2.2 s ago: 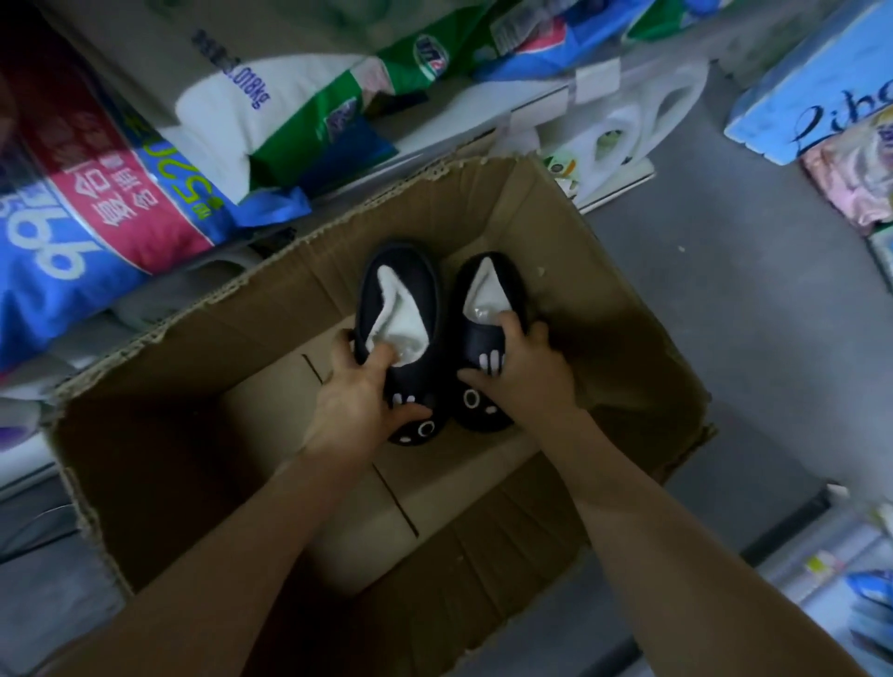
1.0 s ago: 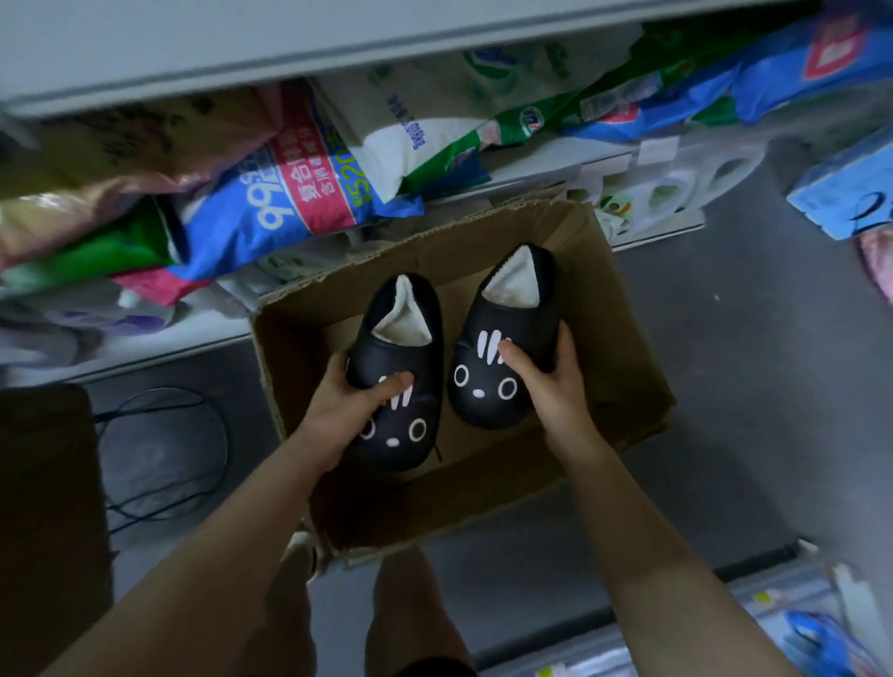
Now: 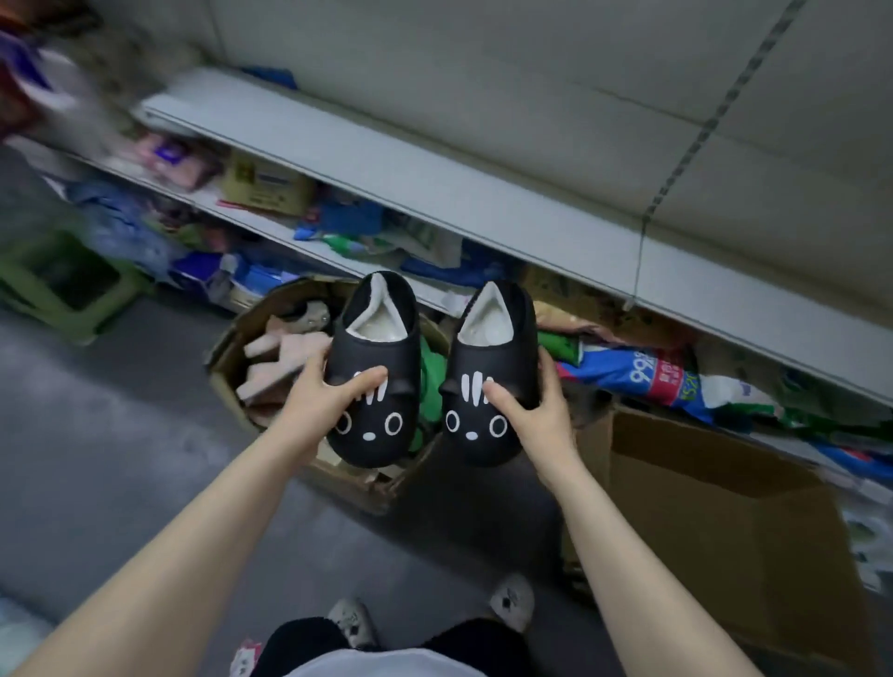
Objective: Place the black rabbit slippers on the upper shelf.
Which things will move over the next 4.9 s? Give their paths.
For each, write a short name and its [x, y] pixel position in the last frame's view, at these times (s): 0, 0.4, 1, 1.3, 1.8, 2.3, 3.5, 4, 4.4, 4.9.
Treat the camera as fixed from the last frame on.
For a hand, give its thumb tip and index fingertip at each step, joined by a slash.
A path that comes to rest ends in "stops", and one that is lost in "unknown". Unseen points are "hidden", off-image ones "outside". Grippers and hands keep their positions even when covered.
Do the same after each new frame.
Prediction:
black rabbit slipper: [375, 367] [116, 292] outside outside outside outside outside outside outside hidden
black rabbit slipper: [491, 371] [264, 270] [2, 17] outside outside outside outside outside outside hidden
left hand: [390, 369]/[355, 344] [111, 276]/[91, 272] outside outside outside outside outside outside outside outside
right hand: [484, 384]/[527, 341] [258, 284]/[307, 234] [1, 29]/outside outside outside outside outside outside outside outside

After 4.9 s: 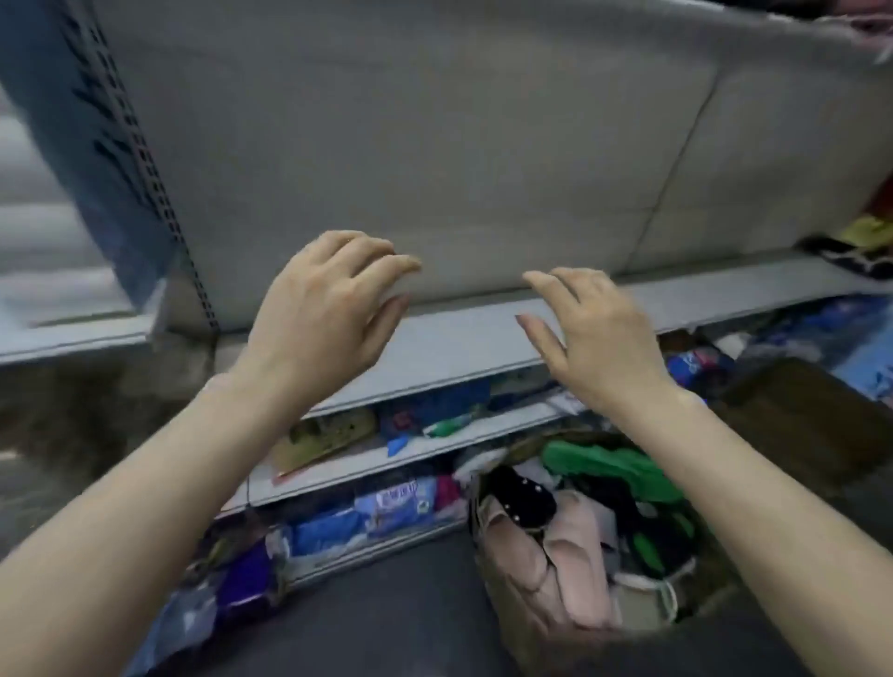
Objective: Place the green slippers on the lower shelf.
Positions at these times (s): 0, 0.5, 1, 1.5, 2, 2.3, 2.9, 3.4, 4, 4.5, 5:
green slipper: [600, 463] [600, 463] [581, 463] [589, 452] [583, 478] [585, 481] [562, 486] [572, 480] [559, 487] [535, 470] [405, 429]
green slipper: [649, 472] [649, 472] [649, 472] [649, 472] [649, 472] [649, 472] [632, 459] [635, 477] [590, 493] [584, 461] [484, 397]
left hand: [404, 291]/[408, 264] [549, 505]/[552, 486] [567, 516]/[557, 503] [578, 443]/[583, 457] [566, 477]/[569, 481] [594, 498]/[568, 486] [559, 479]/[528, 472] [561, 503]/[540, 473] [550, 537]/[533, 488] [530, 513]/[505, 479] [403, 484]/[373, 447]
right hand: [525, 310]/[534, 277] [656, 524]/[652, 507] [617, 473]/[603, 448] [626, 486]/[616, 465] [627, 498]/[614, 482] [632, 494]/[616, 481] [631, 494]/[640, 483] [634, 481]/[647, 482] [612, 507]/[617, 504] [614, 482]/[604, 474] [520, 419]/[509, 393]

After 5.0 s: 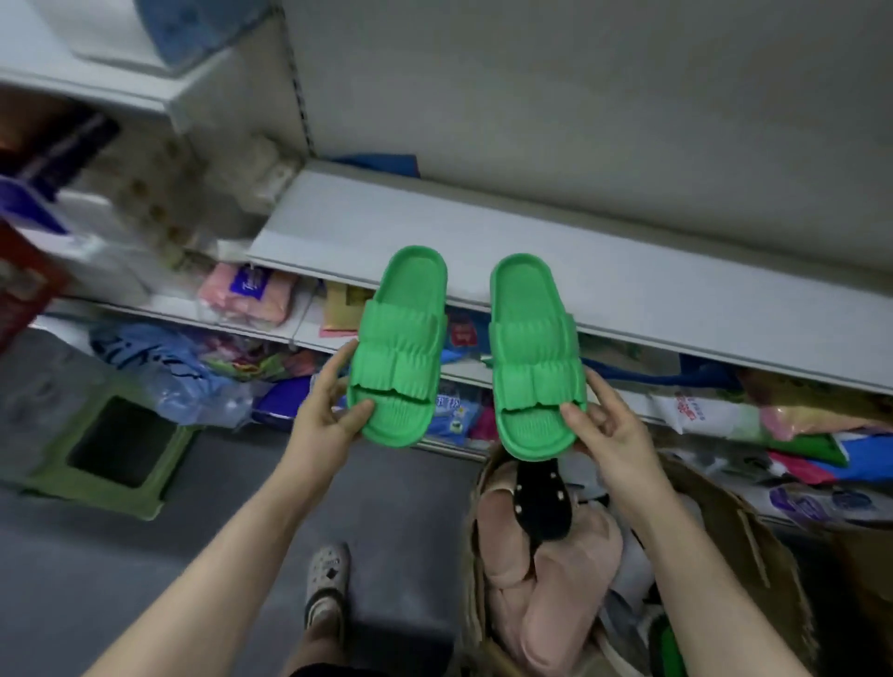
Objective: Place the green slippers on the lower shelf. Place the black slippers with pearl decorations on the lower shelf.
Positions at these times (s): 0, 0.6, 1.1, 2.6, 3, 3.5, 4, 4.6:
green slipper: [400, 345] [292, 227] [293, 211] [375, 229] hidden hidden hidden hidden
green slipper: [534, 355] [390, 239] [379, 229] [384, 238] stops
black slipper with pearls: [550, 483] [550, 483] [550, 483] [550, 483] [551, 485] [576, 450] [557, 475] [506, 471]
pink slipper: [572, 586] [572, 586] [572, 586] [572, 586] [575, 584] [594, 575] stops
black and green slipper: [722, 641] [722, 641] [722, 641] [722, 641] [722, 641] [686, 641] [698, 607] [707, 564]
gray slipper: [718, 579] [718, 579] [718, 579] [718, 579] [718, 579] [718, 579] [718, 579] [676, 533]
left hand: [372, 405]/[357, 347] [280, 270]/[270, 232] [314, 295]/[301, 227] [497, 486]/[505, 469] [564, 542]/[542, 497] [553, 451]/[540, 434] [536, 500]/[535, 457] [487, 494]/[474, 468]
right hand: [559, 410]/[572, 367] [401, 269]/[423, 246] [348, 288]/[388, 229] [612, 546]/[612, 521] [587, 538]/[595, 531] [693, 622]/[722, 616] [704, 614]/[704, 586] [665, 563]/[663, 545]

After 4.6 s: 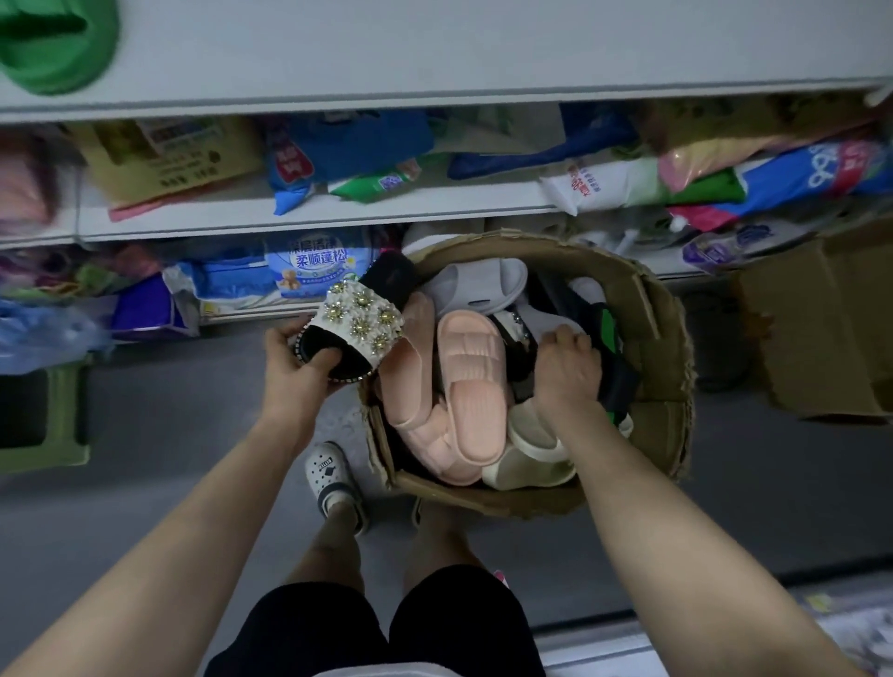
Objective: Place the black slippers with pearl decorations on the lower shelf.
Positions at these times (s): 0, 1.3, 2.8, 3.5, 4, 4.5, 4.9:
black slipper with pearls: [359, 318] [432, 340] [350, 304] [392, 360] [412, 387] [357, 294] [225, 109]
black slipper with pearls: [512, 339] [508, 330] [432, 352] [482, 341] [476, 370] [474, 267] [370, 80]
gray slipper: [548, 328] [633, 368] stops
left hand: [333, 353]/[307, 328] [420, 370]/[399, 339] [336, 315]/[345, 280] [368, 359]/[379, 350] [419, 399]/[401, 352] [346, 316]/[328, 264] [199, 116]/[166, 90]
right hand: [552, 357]/[552, 339] [516, 349]/[523, 321] [483, 353]/[489, 344] [482, 345]/[495, 338] [480, 385]/[493, 361] [497, 289]/[502, 250] [388, 95]/[406, 65]

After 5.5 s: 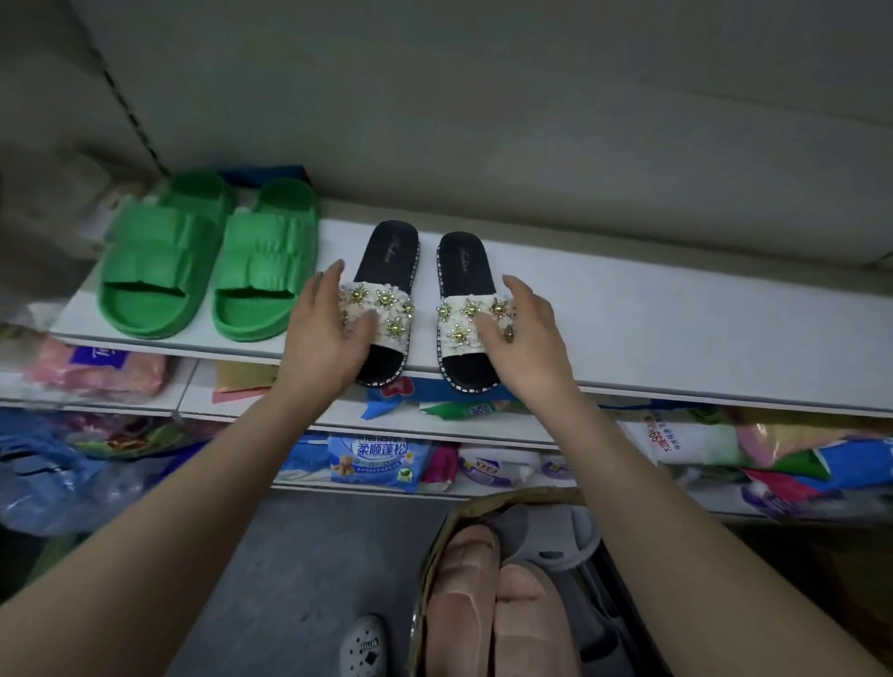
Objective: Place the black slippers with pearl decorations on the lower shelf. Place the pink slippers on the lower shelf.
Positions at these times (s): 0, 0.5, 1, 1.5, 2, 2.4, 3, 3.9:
black slipper with pearls: [380, 303] [373, 274] [369, 268] [332, 282] stops
black slipper with pearls: [470, 313] [458, 285] [452, 279] [433, 289] stops
pink slipper: [534, 621] [534, 621] [534, 621] [534, 621] [516, 667] [588, 565] [382, 617] [487, 648]
pink slipper: [463, 600] [463, 600] [463, 600] [463, 600] [463, 600] [463, 600] [463, 600] [563, 644]
left hand: [373, 310]/[343, 263] [385, 326]/[383, 258] [383, 324]/[380, 257] [476, 544]/[475, 492] outside/[490, 659] [574, 667]/[549, 662] [423, 665]/[375, 637] outside/[466, 629]
right hand: [478, 311]/[505, 272] [433, 320]/[464, 258] [433, 317]/[460, 253] [607, 530]/[611, 484] [531, 588]/[536, 564] [676, 606]/[693, 537] [528, 594]/[509, 548] [582, 625]/[573, 629]

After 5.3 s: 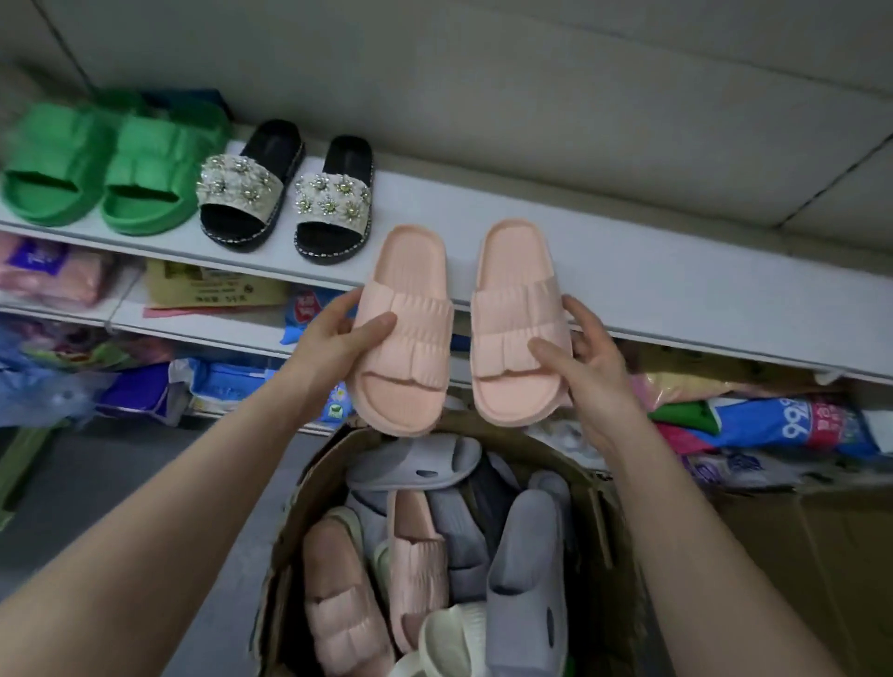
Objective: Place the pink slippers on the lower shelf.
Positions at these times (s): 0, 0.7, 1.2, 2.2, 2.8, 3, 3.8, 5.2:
pink slipper: [403, 329] [433, 257] [434, 229] [429, 239] stops
pink slipper: [518, 321] [511, 266] [514, 243] stops
pink slipper: [343, 600] [343, 600] [343, 600] [347, 600] [337, 572] [366, 552] [451, 561] [665, 266]
pink slipper: [416, 565] [416, 565] [416, 565] [412, 565] [413, 526] [458, 491] [504, 566] [674, 289]
left hand: [396, 321]/[381, 293] [444, 285]/[431, 230] [442, 299]/[450, 235] [355, 574]/[358, 529] [343, 630]/[351, 599] [378, 568]/[377, 553] [457, 560]/[438, 509] [607, 257]/[595, 220]
right hand: [530, 346]/[561, 298] [517, 291]/[546, 253] [485, 300]/[512, 242] [430, 557]/[423, 517] [414, 578]/[407, 560] [453, 535]/[457, 511] [517, 560]/[545, 540] [708, 287]/[735, 271]

